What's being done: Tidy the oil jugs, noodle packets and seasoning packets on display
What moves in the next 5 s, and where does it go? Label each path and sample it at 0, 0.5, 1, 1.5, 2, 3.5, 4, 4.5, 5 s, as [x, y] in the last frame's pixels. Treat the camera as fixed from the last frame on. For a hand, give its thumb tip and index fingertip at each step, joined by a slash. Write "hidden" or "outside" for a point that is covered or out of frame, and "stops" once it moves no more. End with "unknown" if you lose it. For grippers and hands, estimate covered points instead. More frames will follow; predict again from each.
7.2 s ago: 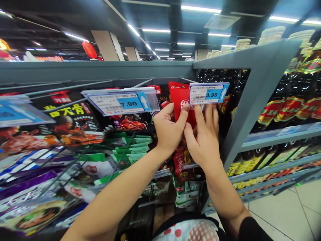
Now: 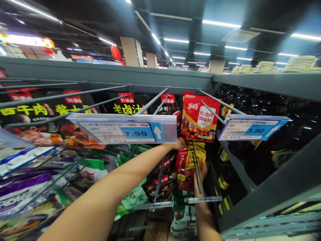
red and yellow seasoning packet: [191, 169] [192, 166] [193, 164] [192, 159] [192, 168] stops
black and red seasoning packet: [161, 185] [161, 185] [161, 185] [161, 185] [159, 184] [165, 151] [164, 154] stops
green kelp packet: [129, 199] [129, 199] [129, 199] [129, 199] [129, 199] [129, 199] [129, 199] [120, 202] [134, 171]

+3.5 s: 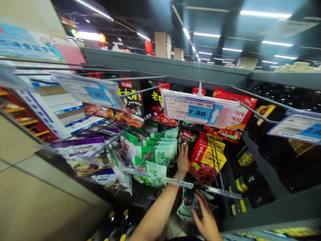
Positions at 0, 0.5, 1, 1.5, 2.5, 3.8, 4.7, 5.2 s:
green kelp packet: [150, 173] [150, 173] [148, 173] [159, 152] [162, 149] stops
white seaweed packet with green top: [119, 173] [119, 173] [119, 173] [119, 173] [119, 173] [119, 173] [130, 147] [127, 151]
left hand: [186, 160]/[187, 146] [151, 212]/[159, 202] [123, 215]/[135, 205] [123, 226]/[134, 220] [128, 211]/[138, 202] [97, 225]/[107, 216] [135, 149]/[129, 138] [110, 164]/[104, 155]
right hand: [195, 209]/[195, 194] [186, 183]/[191, 173] [160, 171]/[163, 168] [166, 150]/[170, 153] [152, 147]/[153, 138] [124, 149]/[125, 143] [136, 151]/[143, 142] [129, 159]/[131, 149]

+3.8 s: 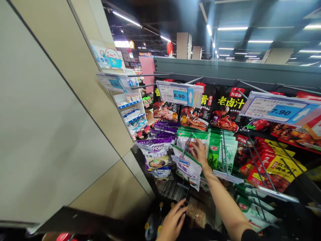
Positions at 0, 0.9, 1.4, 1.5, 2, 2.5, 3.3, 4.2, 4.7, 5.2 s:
white seaweed packet with green top: [187, 169] [192, 149] [191, 152] [193, 155] [190, 156] stops
purple and white soup packet: [156, 155] [156, 155] [156, 155] [160, 154] [162, 141] [164, 139] [168, 143] stops
left hand: [183, 216]/[188, 210] [196, 151]/[191, 140] [181, 163]/[177, 154] [170, 164]/[159, 159] [169, 141]/[157, 137] [173, 135]/[162, 132] [185, 159]/[183, 151] [191, 225]/[187, 210] outside outside
right hand: [192, 151]/[191, 145] [202, 153]/[206, 145] [197, 160]/[197, 151] [198, 164]/[199, 156] unknown

